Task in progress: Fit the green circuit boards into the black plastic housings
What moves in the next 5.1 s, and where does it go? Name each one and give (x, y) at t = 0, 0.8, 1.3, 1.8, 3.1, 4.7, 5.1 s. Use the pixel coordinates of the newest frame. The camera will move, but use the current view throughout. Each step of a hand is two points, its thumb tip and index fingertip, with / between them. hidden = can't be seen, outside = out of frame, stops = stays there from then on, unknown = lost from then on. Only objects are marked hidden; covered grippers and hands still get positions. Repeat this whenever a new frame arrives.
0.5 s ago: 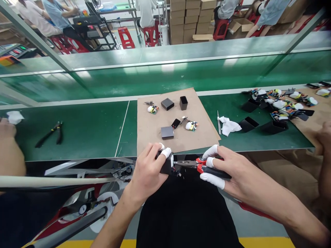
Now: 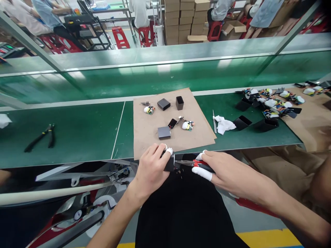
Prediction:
red and black needle-nose pliers: (197, 164) (196, 148) (194, 148) (197, 158) (199, 163) (199, 178) (211, 217)
black plastic housing: (169, 163) (171, 145) (169, 146) (168, 155) (172, 160) (172, 175) (180, 217)
green circuit board with white top: (175, 163) (178, 147) (176, 148) (174, 156) (177, 161) (178, 176) (185, 217)
left hand: (161, 160)/(169, 159) (164, 144)/(170, 138) (163, 145)/(167, 141) (159, 152)/(166, 149) (166, 156)/(173, 152) (162, 177)/(170, 171) (171, 215)/(180, 213)
right hand: (197, 169)/(204, 170) (197, 151)/(201, 150) (195, 150)/(200, 150) (213, 159)/(208, 164) (197, 166)/(205, 164) (207, 184)/(206, 180) (226, 222)/(218, 216)

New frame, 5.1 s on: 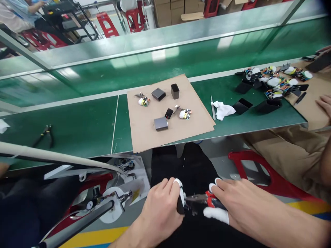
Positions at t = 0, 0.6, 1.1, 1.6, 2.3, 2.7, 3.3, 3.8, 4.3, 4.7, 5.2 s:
red and black needle-nose pliers: (209, 200) (215, 166) (219, 143) (217, 124) (226, 117) (237, 119) (233, 121) (239, 129) (261, 117) (261, 128) (196, 147)
black plastic housing: (179, 202) (134, 213) (137, 148) (141, 126) stops
green circuit board with white top: (185, 201) (190, 158) (193, 132) (199, 115) (207, 113) (210, 114) (214, 118) stops
left hand: (171, 201)/(179, 199) (137, 226)/(146, 221) (150, 148)/(136, 142) (149, 126)/(140, 120) (150, 128)/(138, 117) (144, 125)/(130, 116) (225, 125)/(220, 126) (245, 129)/(239, 130) (240, 124)/(234, 124) (248, 127)/(249, 135) (207, 146)/(199, 145)

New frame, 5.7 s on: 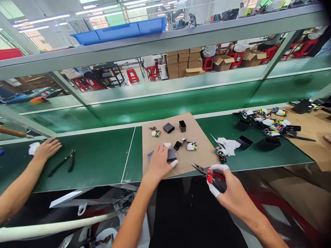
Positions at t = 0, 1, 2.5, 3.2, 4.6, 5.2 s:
red and black needle-nose pliers: (211, 176) (207, 189) (208, 187) (209, 184) outside (215, 223)
black housing with board and plug cap: (170, 155) (170, 186) (180, 187) (186, 186) outside (185, 237)
left hand: (175, 160)/(173, 151) (169, 186)/(173, 170) (171, 189)/(180, 180) (179, 188)/(184, 184) outside (170, 242)/(175, 233)
right hand: (210, 182)/(211, 171) (216, 197)/(216, 200) (208, 193)/(215, 190) (220, 184)/(218, 185) outside (238, 223)/(231, 231)

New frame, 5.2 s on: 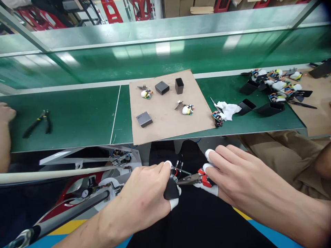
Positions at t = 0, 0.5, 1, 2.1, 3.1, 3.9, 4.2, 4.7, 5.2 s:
red and black needle-nose pliers: (204, 178) (205, 172) (217, 159) (224, 146) (189, 120) stops
black housing with board and plug cap: (172, 187) (172, 178) (165, 174) (194, 163) (161, 144) (159, 149) (160, 149) (161, 150) (164, 143)
left hand: (156, 192)/(162, 187) (161, 179)/(164, 176) (171, 175)/(164, 175) (203, 179)/(197, 150) (155, 144)/(164, 137) (151, 148)/(153, 135) (156, 146)/(158, 135) (158, 145)/(157, 142) (157, 139)/(164, 132)
right hand: (225, 177)/(218, 184) (225, 174)/(218, 180) (222, 166)/(224, 167) (217, 148)/(212, 151) (186, 123)/(192, 124) stops

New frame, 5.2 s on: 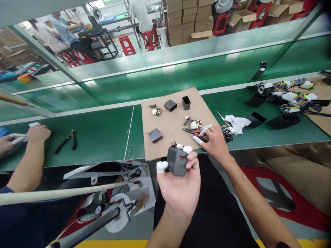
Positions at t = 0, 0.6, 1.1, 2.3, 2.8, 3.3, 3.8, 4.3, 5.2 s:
black housing with board and plug cap: (177, 161) (166, 141) (165, 143) (182, 152) (182, 161) (179, 156) (168, 146) (169, 144) (167, 136)
left hand: (170, 157)/(176, 149) (170, 142)/(165, 135) (170, 144)/(165, 142) (172, 163)/(173, 148) (171, 159)/(180, 156) (171, 161)/(173, 150) (162, 150)/(166, 141) (163, 147)/(168, 141) (170, 140)/(168, 140)

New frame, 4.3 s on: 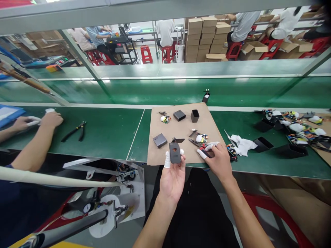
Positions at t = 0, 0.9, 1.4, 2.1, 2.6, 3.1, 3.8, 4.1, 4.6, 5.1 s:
black housing with board and plug cap: (175, 152) (173, 143) (182, 146) (180, 148) (194, 142) (188, 153) (183, 155) (180, 154) (137, 140) (136, 142)
left hand: (169, 154)/(174, 149) (176, 148)/(174, 148) (179, 157)/(174, 151) (173, 152)/(172, 151) (172, 152)/(172, 152) (175, 154)/(173, 153) (173, 154)/(172, 153) (182, 164)/(177, 150) (146, 142)/(137, 138) (152, 150)/(141, 143)
right hand: (200, 150)/(206, 152) (201, 149)/(206, 152) (185, 155)/(185, 144) (180, 153)/(177, 147) (198, 143)/(195, 137) (192, 150)/(189, 148) (191, 153)/(188, 151) (180, 161)/(183, 156) (196, 139)/(201, 132) (200, 137)/(197, 133)

